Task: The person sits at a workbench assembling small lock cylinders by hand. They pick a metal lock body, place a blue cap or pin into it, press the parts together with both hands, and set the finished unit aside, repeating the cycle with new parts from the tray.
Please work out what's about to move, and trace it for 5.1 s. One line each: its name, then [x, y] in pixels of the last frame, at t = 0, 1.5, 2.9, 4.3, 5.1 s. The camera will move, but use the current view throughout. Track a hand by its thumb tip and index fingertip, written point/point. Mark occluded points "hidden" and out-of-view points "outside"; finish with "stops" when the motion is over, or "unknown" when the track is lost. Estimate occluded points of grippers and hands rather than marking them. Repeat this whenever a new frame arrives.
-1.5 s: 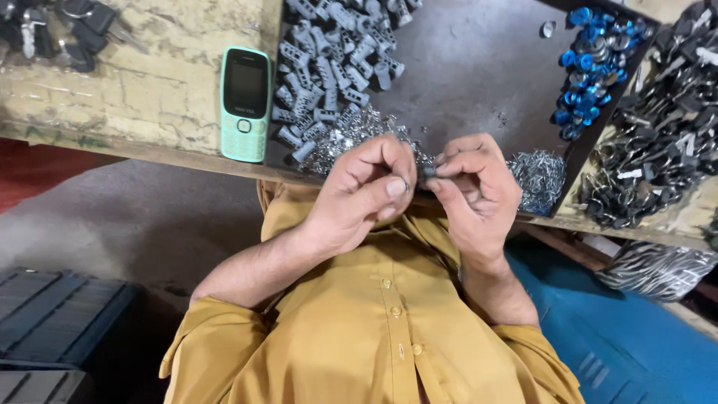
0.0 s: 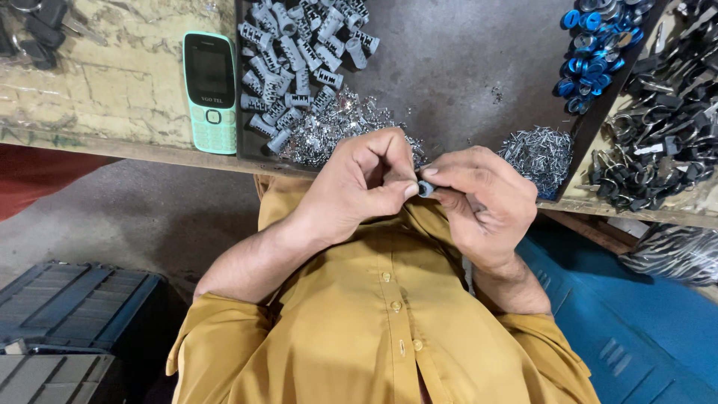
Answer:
grey lock cylinder with blue cap: [425, 189] [435, 173] hidden [429, 175] [505, 71]
key with black plastic head: hidden [458, 185] hidden [490, 187] [551, 75]
left hand: [417, 189]/[397, 186] [420, 184]/[427, 172] [425, 199]/[431, 155] [432, 181]/[431, 163] [405, 155]/[393, 118]
right hand: [428, 180]/[434, 173] [425, 181]/[448, 168] [413, 216]/[434, 179] [478, 187]/[492, 168] [516, 76]/[533, 54]

